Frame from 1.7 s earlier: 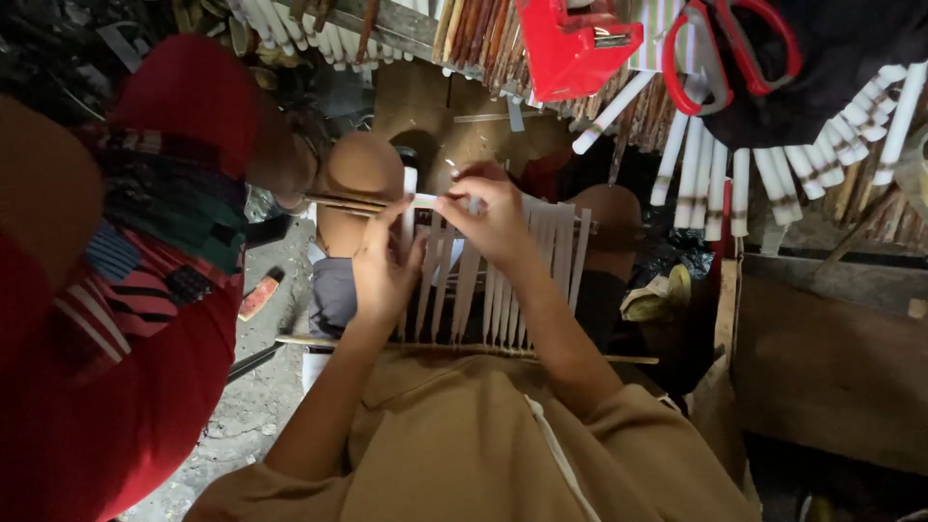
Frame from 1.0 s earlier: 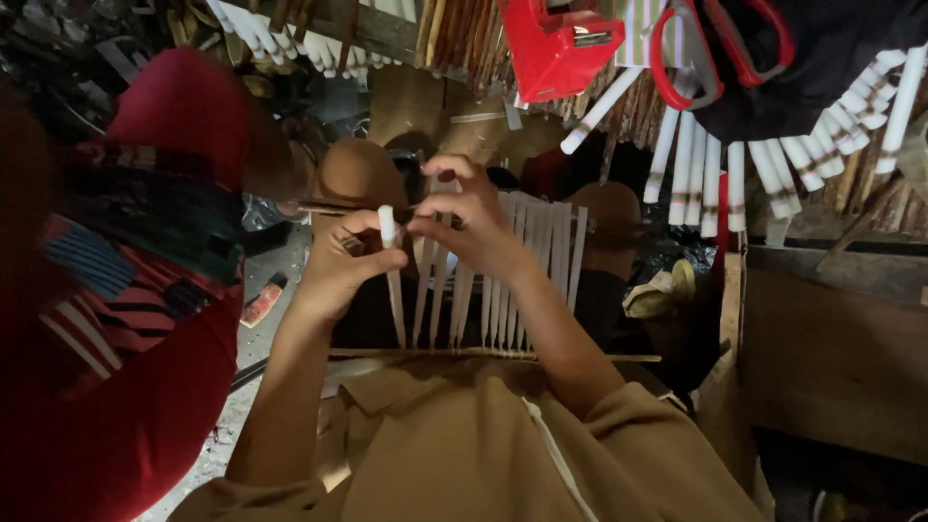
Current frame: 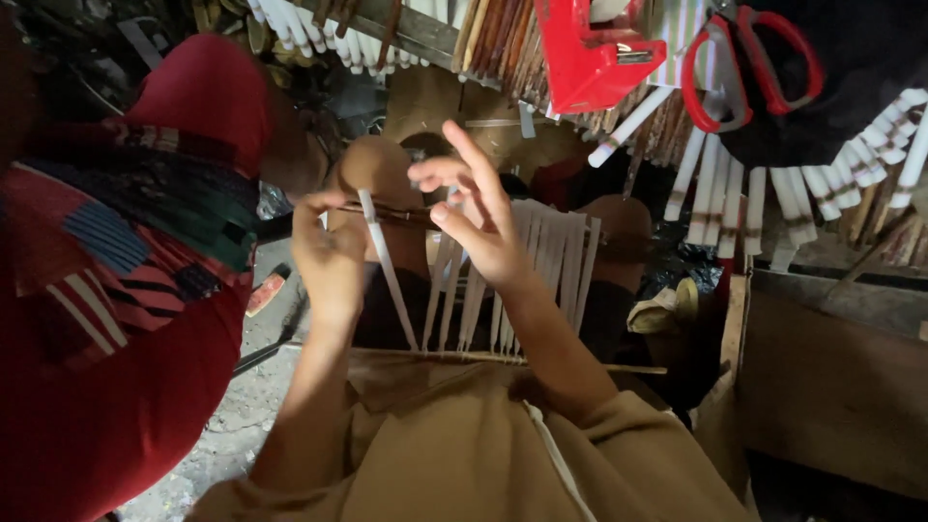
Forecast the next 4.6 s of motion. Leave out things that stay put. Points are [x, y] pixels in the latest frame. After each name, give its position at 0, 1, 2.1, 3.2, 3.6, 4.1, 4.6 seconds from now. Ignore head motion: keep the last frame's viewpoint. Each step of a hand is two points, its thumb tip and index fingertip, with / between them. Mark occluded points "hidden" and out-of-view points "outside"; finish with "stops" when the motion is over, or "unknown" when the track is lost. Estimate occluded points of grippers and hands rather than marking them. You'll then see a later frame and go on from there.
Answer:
white paper tube: [435, 290] [435, 290] [441, 265] [435, 298] stops
white paper tube: [450, 290] [450, 290] [450, 290] [450, 290] [450, 290] [450, 290] [455, 271]
left hand: [346, 222]/[337, 199] [418, 205]/[422, 205] [476, 245]/[466, 213] [604, 93]/[581, 39] [597, 87]/[573, 43] [593, 86]/[571, 50] [481, 170]/[516, 123]
right hand: [434, 211]/[453, 125] [462, 200]/[459, 199] [459, 221]/[460, 214] [616, 2]/[608, 43] [657, 55]/[657, 102] [626, 67]/[714, 3] [482, 210]/[486, 225]

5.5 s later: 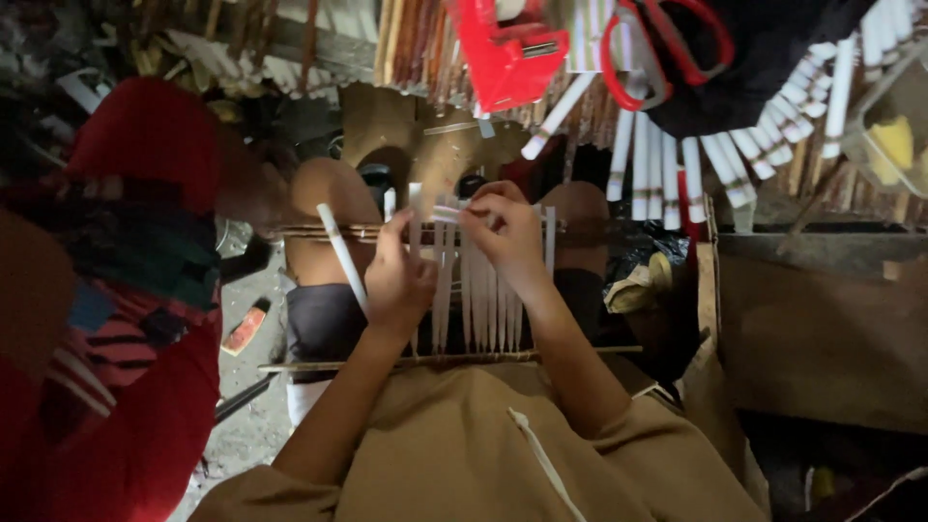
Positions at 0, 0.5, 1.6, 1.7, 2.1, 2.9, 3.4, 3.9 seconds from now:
white paper tube: [415, 246] [429, 240] [411, 300] stops
white paper tube: hidden hidden hidden hidden hidden [455, 251] [432, 280] [419, 284]
left hand: [423, 259]/[409, 207] [442, 238]/[416, 213] [308, 206]/[315, 158] [330, 213]/[331, 157] [316, 218]/[341, 190] [458, 245]/[458, 228] [454, 264]/[439, 236] [426, 227]/[424, 211]
right hand: [457, 214]/[469, 219] [428, 224]/[440, 221] [369, 250]/[382, 159] [362, 259]/[376, 161] [386, 228]/[384, 207] [450, 222]/[453, 216] [434, 234]/[438, 226] [437, 196]/[455, 134]

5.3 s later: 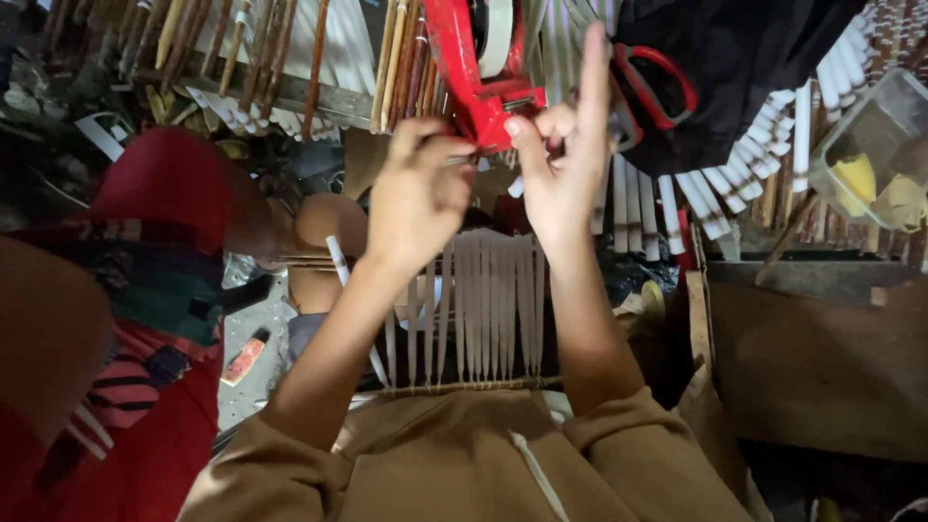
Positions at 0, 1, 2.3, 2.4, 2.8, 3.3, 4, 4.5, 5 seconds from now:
white paper tube: hidden hidden [455, 272] [447, 301] [429, 317] [432, 263] stops
white paper tube: hidden hidden hidden hidden hidden hidden hidden [452, 262] [461, 312]
left hand: [451, 182]/[469, 151] [365, 226]/[395, 199] [462, 279]/[458, 262] [467, 281]/[448, 256] [445, 296]/[436, 273] [341, 238]/[357, 223] [415, 264]/[425, 284] [484, 285]/[470, 250] [483, 285]/[468, 262]
right hand: [513, 113]/[600, 41] [388, 271]/[411, 285] [456, 259]/[466, 252] [444, 264]/[456, 260] [436, 273]/[448, 273] [406, 275]/[414, 205] [466, 243]/[459, 244] [497, 249]/[502, 240] [463, 267]/[467, 259]

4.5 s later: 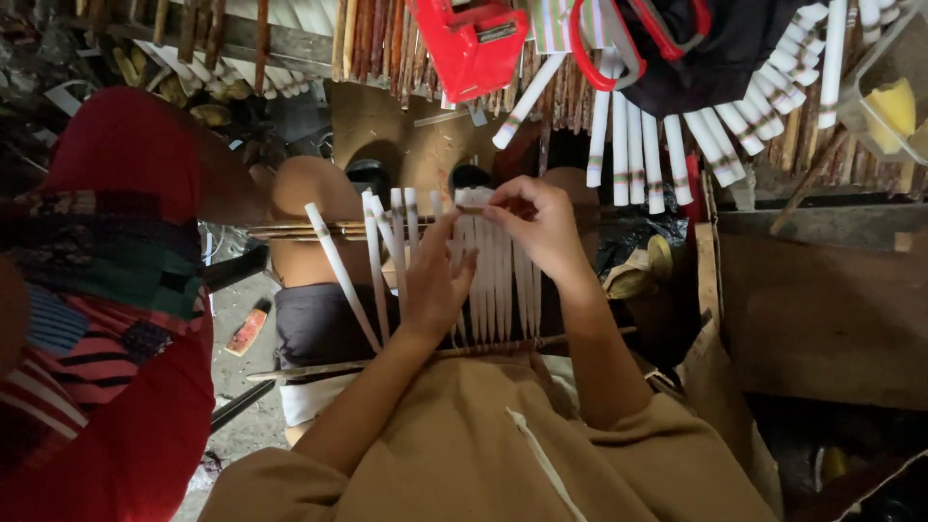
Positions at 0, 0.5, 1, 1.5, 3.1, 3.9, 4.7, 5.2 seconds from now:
white paper tube: [438, 225] [447, 278] [448, 292] [417, 235] stops
white paper tube: hidden hidden hidden hidden [430, 279] hidden [465, 251] [458, 273]
left hand: [472, 248]/[455, 211] [470, 249]/[452, 224] [457, 267]/[466, 233] [463, 106]/[447, 64] [319, 517]/[400, 452] [329, 226]/[390, 203] [475, 254]/[465, 214] [485, 250]/[466, 227]
right hand: [484, 209]/[489, 199] [447, 230]/[451, 221] [417, 285]/[411, 197] outside/[455, 14] [474, 262]/[479, 210] [400, 260]/[412, 245] [498, 210]/[501, 209] [468, 223]/[480, 218]

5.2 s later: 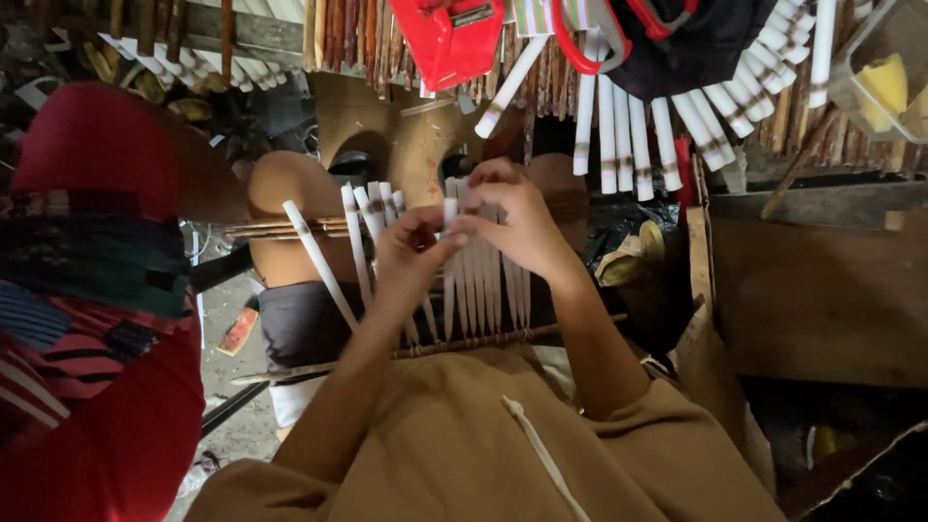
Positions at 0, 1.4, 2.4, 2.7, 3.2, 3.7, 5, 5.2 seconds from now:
white paper tube: [450, 268] [425, 221] stops
white paper tube: hidden hidden [470, 257] [474, 252] [461, 257] [438, 280] [390, 310] [390, 310]
left hand: [477, 244]/[456, 221] [367, 224]/[404, 208] [464, 257]/[457, 200] [473, 246]/[463, 212] [485, 248]/[462, 219] [464, 248]/[463, 225] [466, 71]/[418, 1] [466, 70]/outside
right hand: [458, 218]/[470, 212] [424, 259]/[404, 208] [513, 208]/[502, 202] [483, 208]/[481, 211] [455, 228]/[466, 221] [443, 236]/[456, 207] outside [447, 13]/outside

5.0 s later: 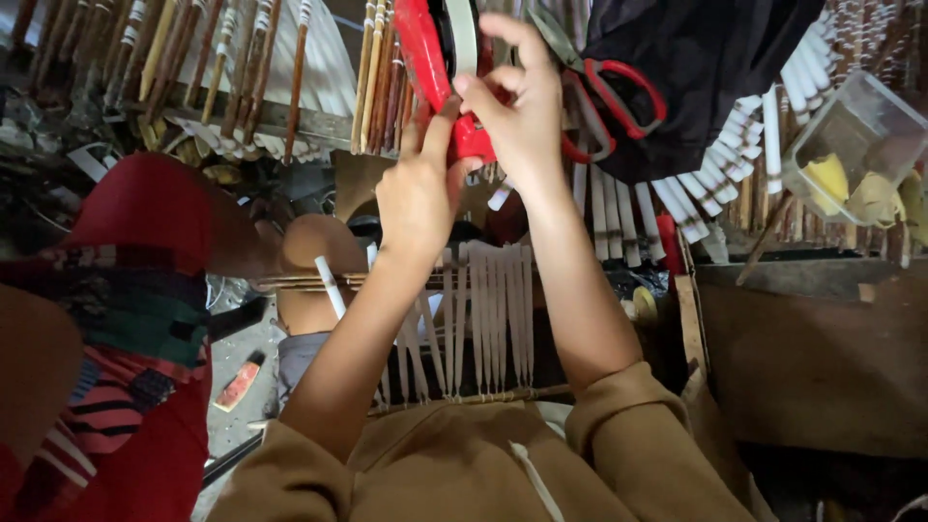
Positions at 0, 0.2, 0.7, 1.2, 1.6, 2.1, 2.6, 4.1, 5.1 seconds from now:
white paper tube: hidden hidden hidden hidden hidden [490, 310] [473, 302] [458, 339] [461, 273]
left hand: [486, 156]/[450, 104] [486, 155]/[451, 103] [379, 214]/[402, 168] [384, 266]/[417, 249] [454, 322]/[469, 275] [481, 301]/[486, 264] [496, 294]/[474, 272] [457, 297]/[467, 291] [482, 296]/[480, 290]
right hand: [462, 80]/[486, 20] [476, 116]/[518, 44] [425, 269]/[426, 289] [424, 287]/[435, 282] [525, 265]/[521, 271] [508, 270]/[517, 264] [483, 276]/[486, 273] [416, 326]/[458, 203] [528, 265]/[524, 258]

